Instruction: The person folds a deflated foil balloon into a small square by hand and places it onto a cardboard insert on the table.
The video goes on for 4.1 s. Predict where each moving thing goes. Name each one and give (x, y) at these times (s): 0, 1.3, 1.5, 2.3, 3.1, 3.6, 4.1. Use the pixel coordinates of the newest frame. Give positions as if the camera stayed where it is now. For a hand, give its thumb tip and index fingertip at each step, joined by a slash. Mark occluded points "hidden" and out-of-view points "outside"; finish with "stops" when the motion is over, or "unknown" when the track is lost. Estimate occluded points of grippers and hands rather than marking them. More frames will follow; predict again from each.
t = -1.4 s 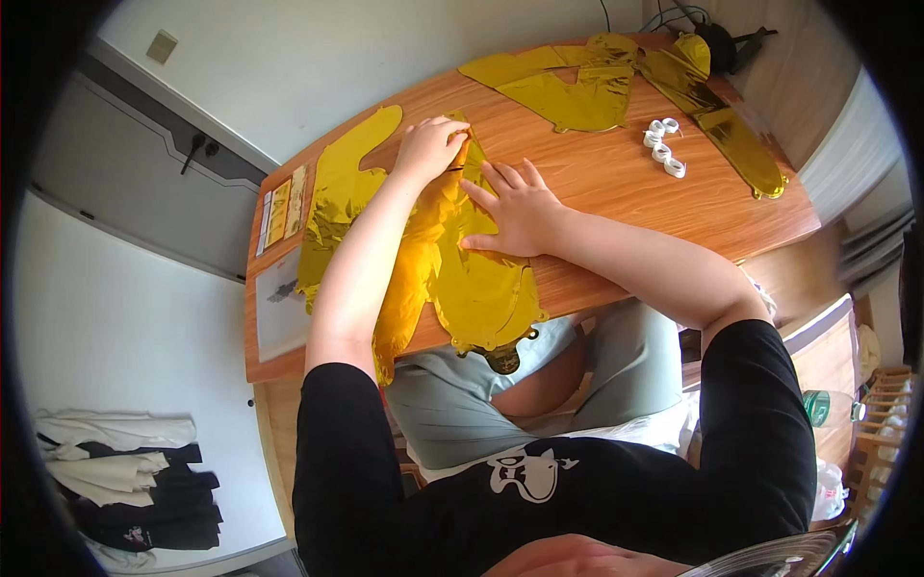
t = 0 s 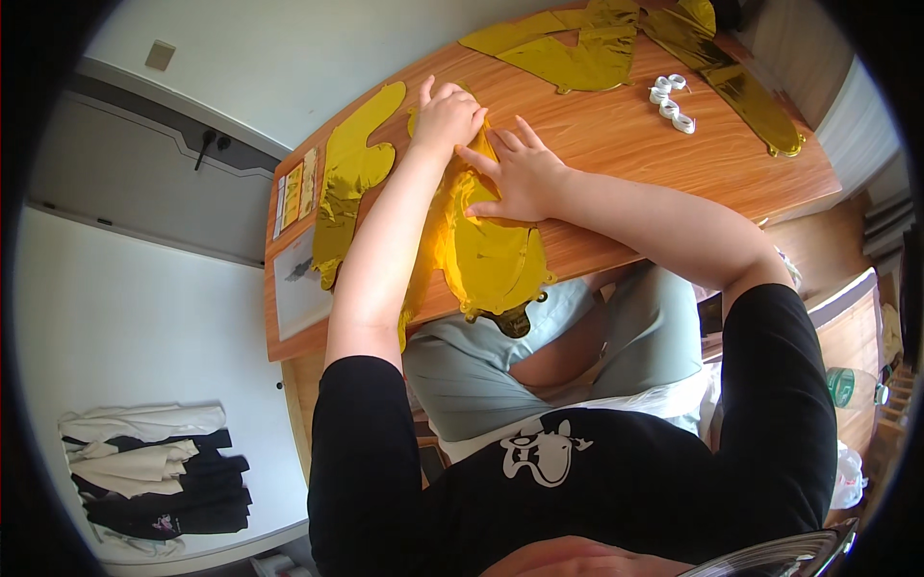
gold foil balloon: (474, 231) (439, 181) (457, 161) (449, 203) (452, 201) (454, 196) (452, 193)
left hand: (484, 108)/(475, 109) (525, 250)/(533, 231) (494, 245)/(506, 227) (441, 257)/(455, 227) (473, 259)/(485, 251) (495, 265)/(470, 211) (493, 271)/(472, 212)

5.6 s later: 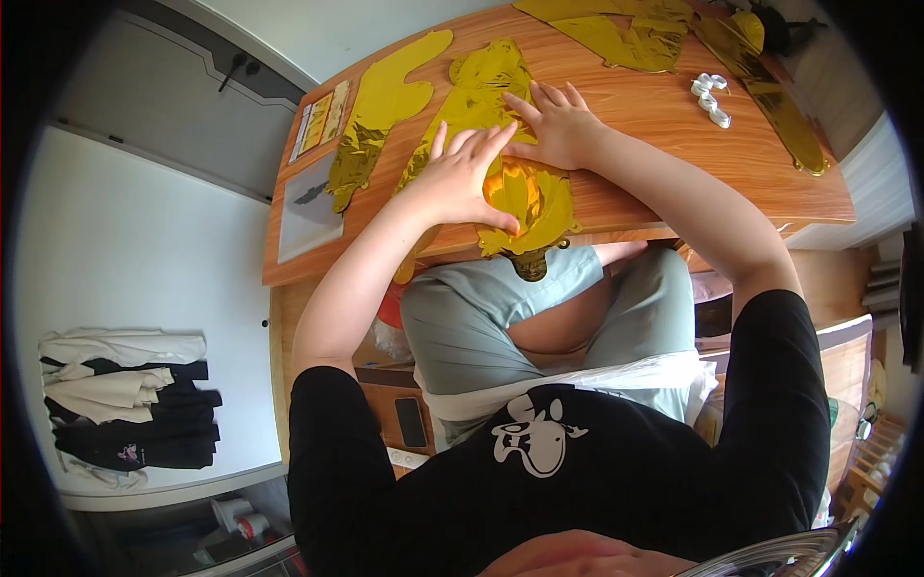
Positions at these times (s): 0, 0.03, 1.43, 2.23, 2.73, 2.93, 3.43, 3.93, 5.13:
gold foil balloon: (508, 170) (509, 170) (482, 158) (521, 166) (530, 152) (531, 150) (533, 154) (531, 155) (515, 134)
left hand: (514, 228)/(510, 121) (514, 231)/(511, 122) (398, 266)/(416, 279) (505, 157)/(524, 134) (497, 150)/(488, 98) (497, 150)/(489, 100) (505, 150)/(491, 98) unknown
right hand: (508, 148)/(509, 93) (509, 148)/(509, 93) (507, 147)/(510, 91) (552, 135)/(513, 91) (541, 145)/(522, 100) (538, 141)/(527, 100) (539, 118)/(532, 79) (541, 110)/(535, 68) (523, 201)/(489, 195)

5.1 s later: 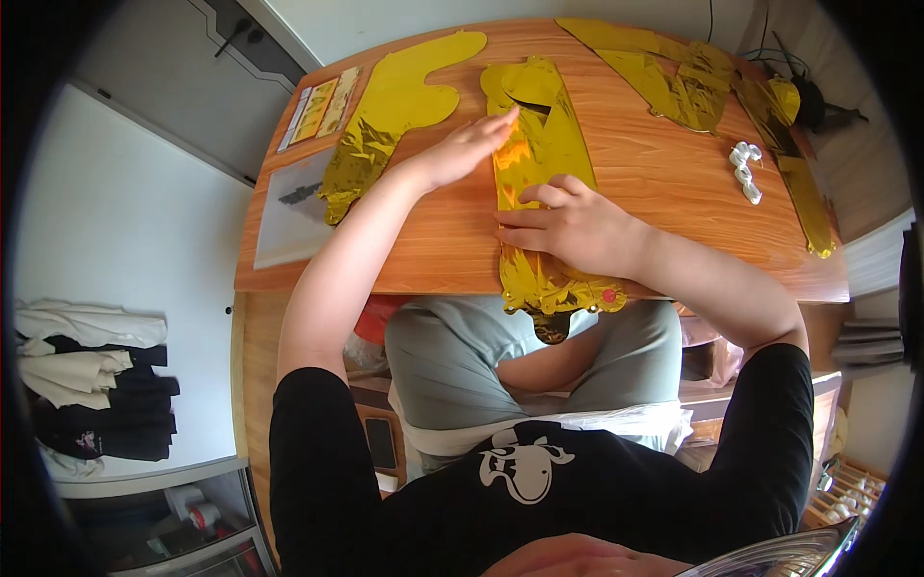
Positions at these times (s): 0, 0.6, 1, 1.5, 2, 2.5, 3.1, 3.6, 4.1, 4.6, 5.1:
gold foil balloon: (544, 170) (537, 168) (536, 167) (559, 171) (561, 177) (552, 194) (563, 193) (555, 192) (549, 203) stops
left hand: (513, 140)/(513, 112) (490, 148)/(485, 111) (487, 151)/(486, 104) (531, 173)/(544, 128) (538, 192)/(541, 132) (551, 206)/(545, 128) (559, 207)/(553, 132) unknown
right hand: (542, 247)/(506, 235) (536, 247)/(497, 237) (533, 248)/(495, 236) (536, 256)/(490, 246) (539, 283)/(494, 268) (579, 162)/(573, 154) (600, 200)/(573, 161) (630, 236)/(602, 233) (576, 251)/(555, 216) (580, 258)/(553, 240) (580, 255)/(560, 238)

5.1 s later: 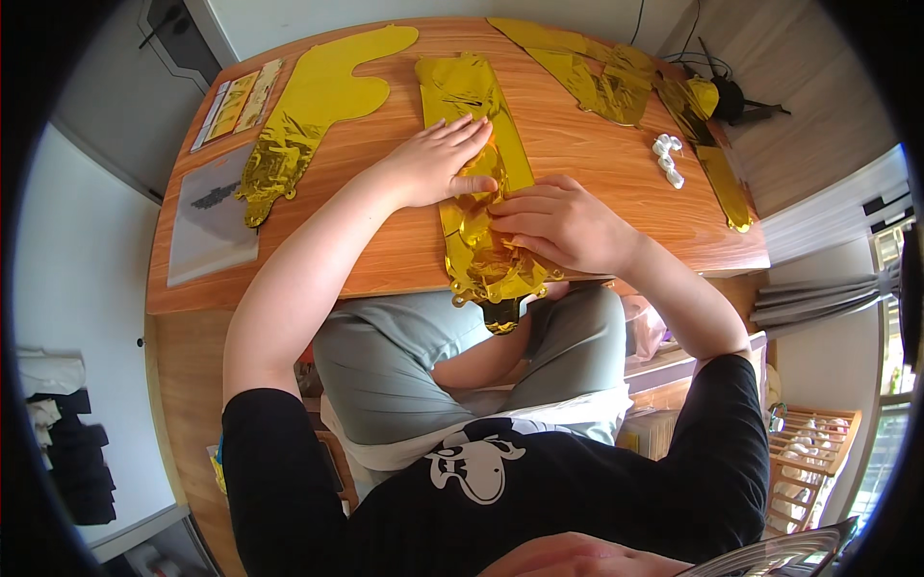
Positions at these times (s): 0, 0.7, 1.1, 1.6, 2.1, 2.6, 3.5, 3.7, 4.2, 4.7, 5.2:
gold foil balloon: (482, 196) (485, 187) (484, 185) (484, 185) (490, 184) (488, 198) (507, 238) stops
right hand: (522, 243)/(502, 226) (519, 217)/(513, 201) (515, 235)/(504, 178) (521, 266)/(492, 167) (561, 208)/(538, 200) (561, 254)/(535, 223) (549, 299)/(525, 280) (551, 303)/(526, 286) (552, 304)/(542, 276) (542, 306)/(528, 287) (540, 305)/(525, 287)

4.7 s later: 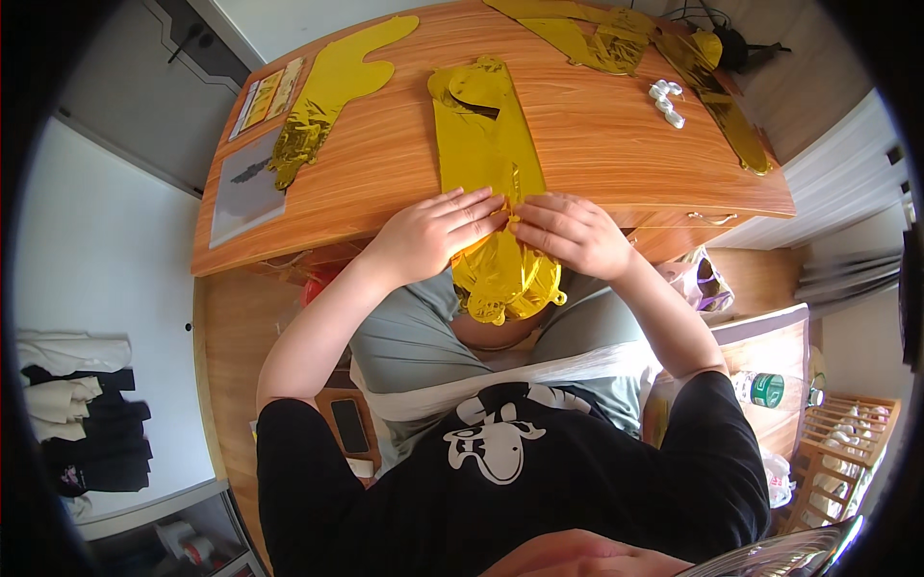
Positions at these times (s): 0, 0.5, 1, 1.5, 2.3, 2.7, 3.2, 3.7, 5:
gold foil balloon: (495, 179) (495, 180) (488, 146) (479, 140) (496, 190) (492, 168) (485, 135) stops
left hand: (466, 232)/(499, 214) (462, 235)/(501, 212) (453, 167)/(467, 171) (467, 206)/(428, 133) (453, 236)/(462, 215) (439, 217)/(443, 205) (455, 182)/(434, 136) (489, 227)/(490, 186) (486, 231)/(501, 201)
right hand: (541, 243)/(521, 221) (537, 241)/(518, 221) (526, 178)/(512, 159) (511, 165)/(520, 163) (535, 238)/(518, 222) (530, 203)/(518, 168) (509, 169)/(508, 152) (506, 171)/(511, 158) (557, 218)/(546, 196)

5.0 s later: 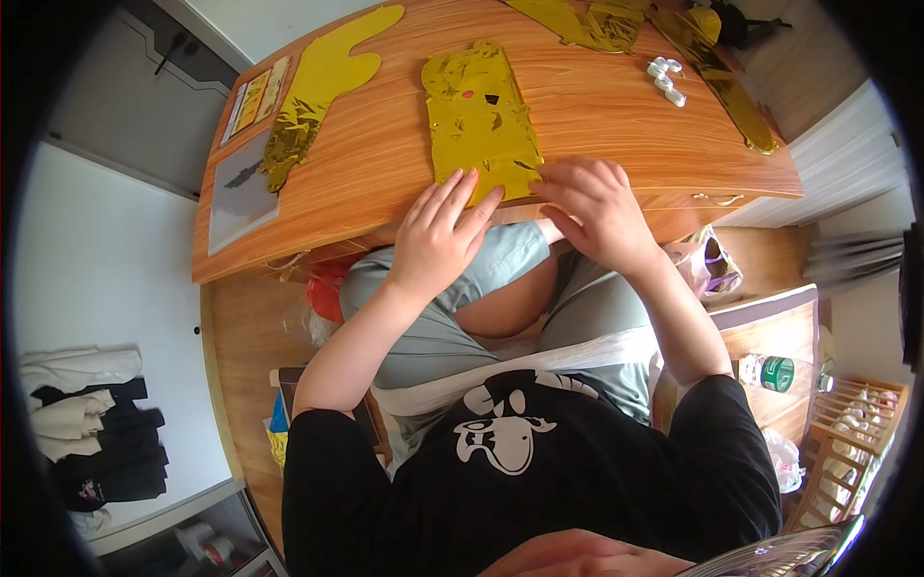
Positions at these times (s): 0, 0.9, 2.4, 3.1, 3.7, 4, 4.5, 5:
gold foil balloon: (481, 127) (486, 132) (486, 142) (486, 160) (485, 161) (483, 160) (485, 162) (480, 143)
left hand: (484, 221)/(498, 191) (446, 219)/(450, 214) (459, 228)/(442, 135) (447, 212)/(452, 158) (435, 208)/(458, 161) (430, 201)/(454, 167) (426, 202)/(457, 167) (441, 198)/(451, 174)
right hand: (556, 205)/(543, 183) (569, 209)/(559, 198) (539, 223)/(527, 131) (541, 204)/(519, 156) (538, 201)/(509, 156) (538, 188)/(515, 164) (537, 190)/(513, 163) (533, 178)/(521, 156)

